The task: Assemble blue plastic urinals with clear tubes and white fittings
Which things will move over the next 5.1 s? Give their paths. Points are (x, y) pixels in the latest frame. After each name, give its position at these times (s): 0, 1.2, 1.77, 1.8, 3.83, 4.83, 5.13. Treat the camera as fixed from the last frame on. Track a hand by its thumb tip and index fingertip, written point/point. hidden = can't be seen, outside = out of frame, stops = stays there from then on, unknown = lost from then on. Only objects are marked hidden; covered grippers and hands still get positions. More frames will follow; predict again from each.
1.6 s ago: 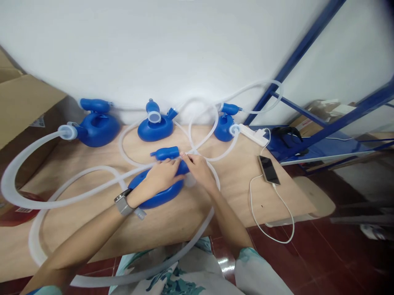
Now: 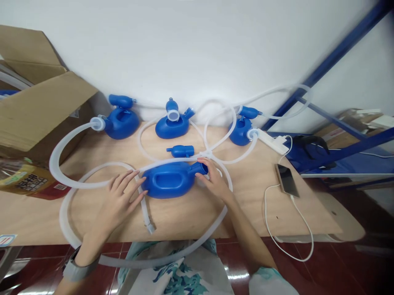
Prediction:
blue plastic urinal bottle: (171, 179) (169, 190) stops
blue plastic urinal bottle: (121, 124) (121, 124) (121, 124) (121, 124) (124, 135) (123, 130) (123, 130)
clear tube with screw cap: (57, 174) (57, 174) (77, 175) (77, 175) hidden (93, 197) (91, 191)
left hand: (141, 189)/(147, 179) (145, 169)/(140, 174) (101, 120)/(85, 117) (102, 121)/(86, 118) unknown
right hand: (197, 174)/(196, 161) (214, 182)/(213, 169) (235, 170)/(233, 162) (235, 170)/(233, 162) (111, 124)/(110, 121) (109, 123)/(112, 123) (111, 123)/(112, 123)

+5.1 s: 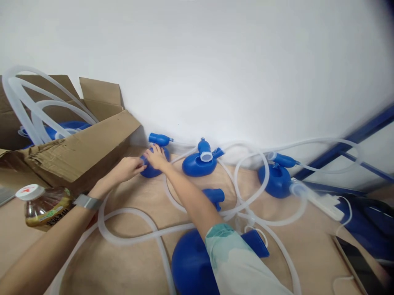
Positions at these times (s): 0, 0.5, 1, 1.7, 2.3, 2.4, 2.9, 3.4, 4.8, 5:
blue funnel cup with handle: (159, 139) (159, 139) (159, 139) (159, 139) (156, 140) (157, 140) (154, 145) (154, 145) (140, 150) (142, 149)
clear tube with screw cap: (106, 234) (106, 239) (103, 234) (126, 216) stops
left hand: (146, 166)/(137, 171) (144, 171)/(138, 174) (148, 174)/(139, 176) (233, 207)/(230, 207) (150, 160)/(149, 155) (151, 160)/(149, 155) (149, 151)/(149, 152) (146, 153)/(149, 154) unknown
right hand: (144, 155)/(144, 154) (144, 155)/(144, 154) (144, 156)/(144, 153) (233, 195)/(224, 190) (156, 143)/(155, 131) (155, 145)/(158, 132) (153, 153)/(154, 141) (153, 153)/(154, 142) (143, 157)/(144, 144) (144, 156)/(145, 142)

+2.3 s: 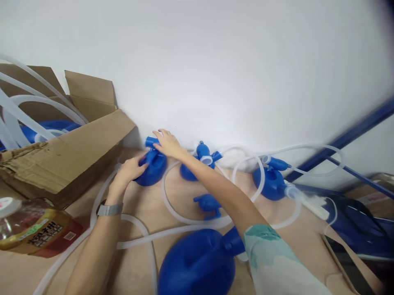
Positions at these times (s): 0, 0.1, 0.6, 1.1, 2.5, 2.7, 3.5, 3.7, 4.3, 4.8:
blue funnel cup with handle: (154, 143) (154, 143) (152, 148) (152, 148) (136, 153) (138, 152) (137, 154) (140, 150) (141, 147) (141, 147)
translucent lid with strap: (142, 144) (142, 144) (142, 144) (140, 147) hidden hidden (120, 144) (122, 147) (131, 157) (288, 267)
left hand: (147, 164)/(146, 159) (148, 164)/(145, 158) (146, 155)/(145, 155) (142, 156)/(146, 157) unknown
right hand: (154, 146)/(153, 133) (153, 148)/(155, 134) (150, 156)/(151, 144) (150, 156)/(151, 144) (139, 161)/(141, 146) (140, 159)/(142, 145) (140, 161)/(138, 145) (140, 157)/(142, 143) (160, 145)/(157, 147) (314, 293)/(277, 242)

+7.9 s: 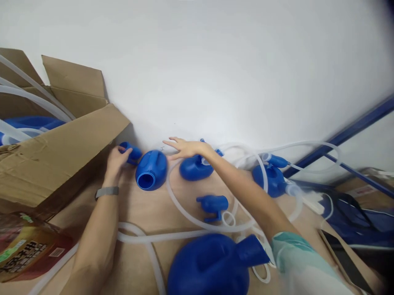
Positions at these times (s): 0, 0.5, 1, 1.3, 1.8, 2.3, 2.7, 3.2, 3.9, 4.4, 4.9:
blue plastic urinal bottle: (151, 170) (151, 170) (156, 169) (144, 164) stops
blue funnel cup with handle: (130, 153) (150, 146) (149, 178) (132, 172) (167, 179) (170, 182) (175, 187) stops
translucent lid with strap: (206, 161) (206, 161) (206, 161) (206, 161) (206, 161) (206, 161) (207, 163) (218, 165) (245, 180) outside outside
left hand: (132, 149)/(126, 151) (153, 152)/(150, 153) (159, 182)/(164, 183) (149, 170)/(149, 172) (148, 189)/(151, 188) (164, 180)/(153, 185) (212, 148)/(208, 141) (209, 149)/(206, 142) (208, 148)/(204, 142) stops
right hand: (168, 163)/(163, 145) (303, 292)/(273, 243) outside/(240, 255) (253, 281)/(241, 257) (225, 184)/(222, 173) (202, 164)/(204, 162) (201, 165)/(200, 162) (206, 161)/(205, 165) (215, 161)/(222, 173) (253, 213)/(243, 204) (206, 161)/(203, 163)

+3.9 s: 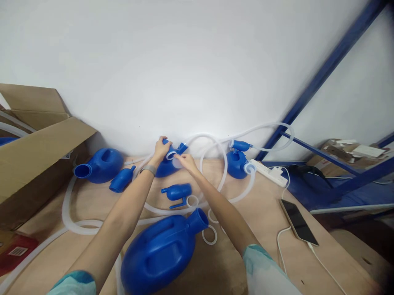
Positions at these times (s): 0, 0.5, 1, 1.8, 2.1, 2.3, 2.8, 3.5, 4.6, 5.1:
clear corrugated tube: (149, 208) (149, 208) (149, 208) (149, 208) (149, 208) (147, 210) (144, 209) (141, 211) hidden hidden
translucent lid with strap: (177, 162) (219, 240) stops
white plastic ring: (171, 155) (171, 155) (170, 156) (215, 218) stops
left hand: (171, 143)/(168, 139) (169, 143)/(166, 138) (168, 143)/(165, 139) (168, 143)/(158, 137) (169, 142)/(156, 137) (167, 140)/(162, 138) (164, 141)/(164, 145) (154, 137)/(160, 145) unknown
right hand: (172, 153)/(180, 163) (198, 191)/(194, 186) (164, 154)/(163, 158) (207, 206)/(210, 205) (183, 163)/(181, 161) (164, 160)/(173, 141) (168, 159)/(171, 143) (169, 162)/(170, 145) (162, 159)/(163, 139) (162, 159)/(162, 139)

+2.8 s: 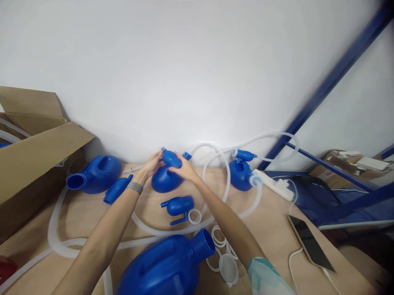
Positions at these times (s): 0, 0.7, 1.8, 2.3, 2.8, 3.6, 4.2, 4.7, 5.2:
blue plastic urinal bottle: (167, 179) (167, 179) (167, 179) (167, 179) (167, 179) (168, 192) (175, 198) (175, 183) (174, 177)
blue funnel cup with handle: (171, 159) (170, 161) (167, 159) (166, 159) (166, 161) (174, 171) (223, 201) (222, 237) (198, 183)
clear corrugated tube: (142, 225) (138, 227) hidden hidden hidden (153, 221) stops
left hand: (165, 149)/(165, 153) (155, 144)/(160, 152) unknown
right hand: (169, 169)/(173, 151) (169, 172)/(172, 153) (162, 168)/(164, 147) (163, 169)/(163, 146) (160, 170)/(161, 150) (164, 190)/(172, 166) (227, 215)/(229, 219) (231, 227)/(233, 236) (202, 179)/(205, 186)

